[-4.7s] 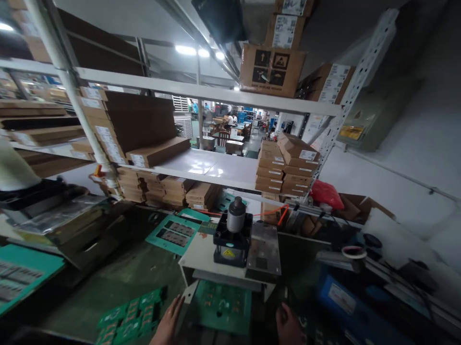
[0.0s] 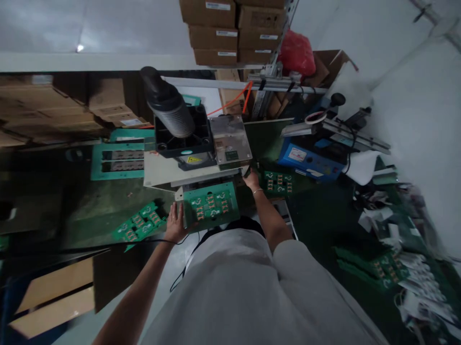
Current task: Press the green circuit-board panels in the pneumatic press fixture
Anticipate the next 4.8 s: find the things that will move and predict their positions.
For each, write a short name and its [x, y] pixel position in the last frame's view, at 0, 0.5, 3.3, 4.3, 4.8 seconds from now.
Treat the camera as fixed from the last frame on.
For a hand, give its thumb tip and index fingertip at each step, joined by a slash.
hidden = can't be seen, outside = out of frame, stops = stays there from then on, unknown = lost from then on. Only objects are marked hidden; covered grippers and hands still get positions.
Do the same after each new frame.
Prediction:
green circuit-board panel: [211, 204] hidden [162, 216] [139, 224] [139, 224]
green circuit-board panel: [279, 182] [279, 182] [243, 204] [211, 209] [215, 206]
left hand: [196, 220]/[181, 202] [188, 214]/[174, 202] [167, 232]/[161, 208] [201, 221]/[201, 200] [200, 221]/[198, 201]
right hand: [245, 176]/[247, 171] [278, 183]/[283, 186] [244, 206]/[246, 212] [220, 212]/[225, 194] [239, 183]/[245, 178]

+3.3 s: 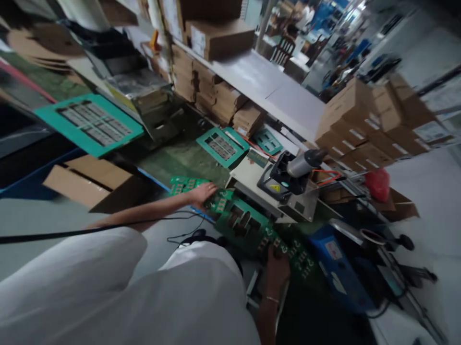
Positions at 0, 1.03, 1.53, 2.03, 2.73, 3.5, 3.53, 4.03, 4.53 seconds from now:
green circuit-board panel: [214, 197] [193, 188] stops
green circuit-board panel: [274, 245] [245, 224] [250, 225] stops
green circuit-board panel: hidden [303, 257] [303, 257] [303, 257] [303, 257] [297, 250] [296, 251] [281, 247] [273, 246]
left hand: [206, 210]/[218, 192] [227, 225]/[240, 211] [227, 225]/[237, 209] [226, 224]/[234, 207] [230, 221]/[235, 206] [236, 215]/[240, 206] [237, 215]/[240, 206] [238, 215]/[241, 207] [237, 226]/[248, 213]
right hand: [271, 247]/[267, 254] [246, 233]/[258, 223] [272, 225]/[278, 226] [279, 217]/[278, 217] [302, 256]/[303, 263] [294, 255]/[295, 261] [293, 255]/[294, 261] [278, 251]/[280, 256] [272, 249]/[273, 254]

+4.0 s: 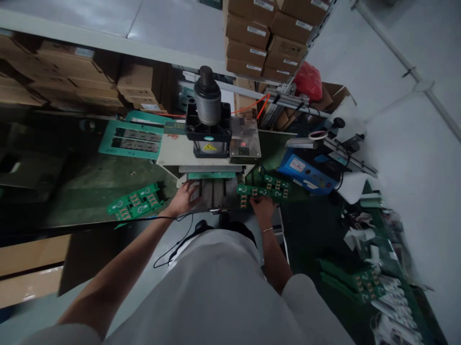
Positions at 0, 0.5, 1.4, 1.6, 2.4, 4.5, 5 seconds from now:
green circuit-board panel: [215, 197] [215, 197] [194, 193] [140, 204] [138, 200] stops
green circuit-board panel: [254, 195] [247, 198] [241, 200] [220, 199] [199, 198] hidden hidden
left hand: [199, 196]/[199, 187] [208, 205]/[211, 187] [188, 209]/[189, 182] [143, 213]/[136, 193] [191, 210]/[195, 191] unknown
right hand: [253, 199]/[256, 201] [246, 201]/[250, 203] [244, 204]/[247, 208] [229, 203]/[234, 207] [212, 202]/[221, 196] unknown

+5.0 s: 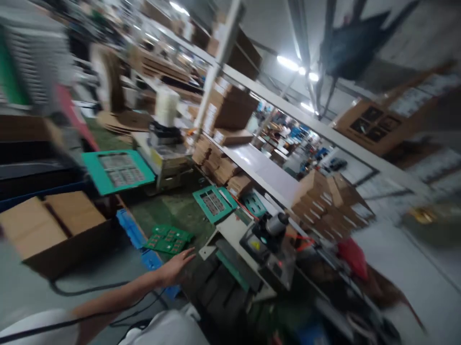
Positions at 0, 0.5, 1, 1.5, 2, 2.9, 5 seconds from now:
green circuit-board panel: hidden hidden [321, 340] [321, 340] [280, 323] [191, 238] [172, 236]
green circuit-board panel: outside outside outside outside outside [233, 313] [228, 283]
left hand: [188, 274]/[198, 258] [206, 283]/[213, 271] [212, 288]/[213, 278] [218, 305]/[230, 285] [222, 302]/[234, 286] [172, 258]/[183, 236] [199, 319]/[214, 279]

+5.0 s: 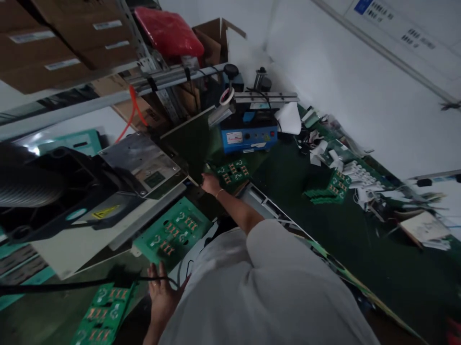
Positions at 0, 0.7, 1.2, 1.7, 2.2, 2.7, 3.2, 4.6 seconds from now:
green circuit-board panel: [175, 233] [175, 233] [175, 233] [175, 233] [175, 233] [177, 239] [157, 252] [98, 324]
green circuit-board panel: [233, 172] [233, 172] [218, 189] [207, 204] [203, 219] [197, 232] [192, 239] [127, 297]
left hand: [188, 273]/[158, 260] [183, 267]/[159, 253] [163, 258]/[148, 245] unknown
right hand: [201, 181]/[202, 177] [232, 171]/[236, 172] [216, 191]/[216, 193] [211, 200]/[212, 202] [209, 209]/[212, 209] [208, 214]/[212, 216] [209, 215]/[215, 215] [195, 236]/[188, 215]

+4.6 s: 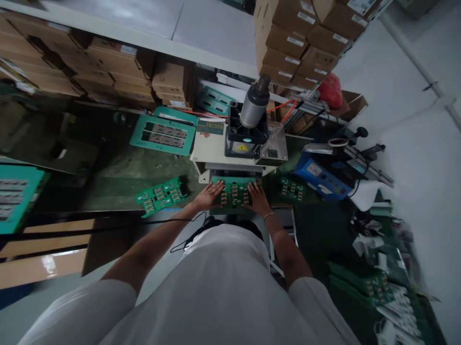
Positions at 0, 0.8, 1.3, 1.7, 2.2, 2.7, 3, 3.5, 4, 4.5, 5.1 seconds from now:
green circuit-board panel: [235, 194] [249, 186] [249, 186] hidden hidden hidden hidden [242, 193] [228, 190] [164, 193] [163, 195]
green circuit-board panel: [291, 189] [291, 189] [291, 189] [291, 189] [291, 189] [291, 189] [294, 188] [280, 198] [271, 201] [236, 195] [235, 194]
left hand: [220, 205]/[223, 186] [210, 204]/[214, 187] [206, 197]/[202, 184] [206, 199]/[205, 189] [213, 204]/[212, 189] [212, 204]/[209, 192] [215, 192]/[212, 183] [231, 202]/[234, 185] [218, 203]/[219, 179] [172, 201]/[163, 187] [221, 206]/[223, 186]
right hand: [241, 203]/[247, 186] [257, 167]/[257, 173] [265, 175]/[265, 174] [288, 183]/[284, 186] [292, 187]/[294, 190] [293, 188]/[293, 190] [292, 190]/[295, 193] [279, 199]/[282, 203] [270, 202]/[273, 207] [236, 197]/[242, 198] [243, 203]/[249, 186]

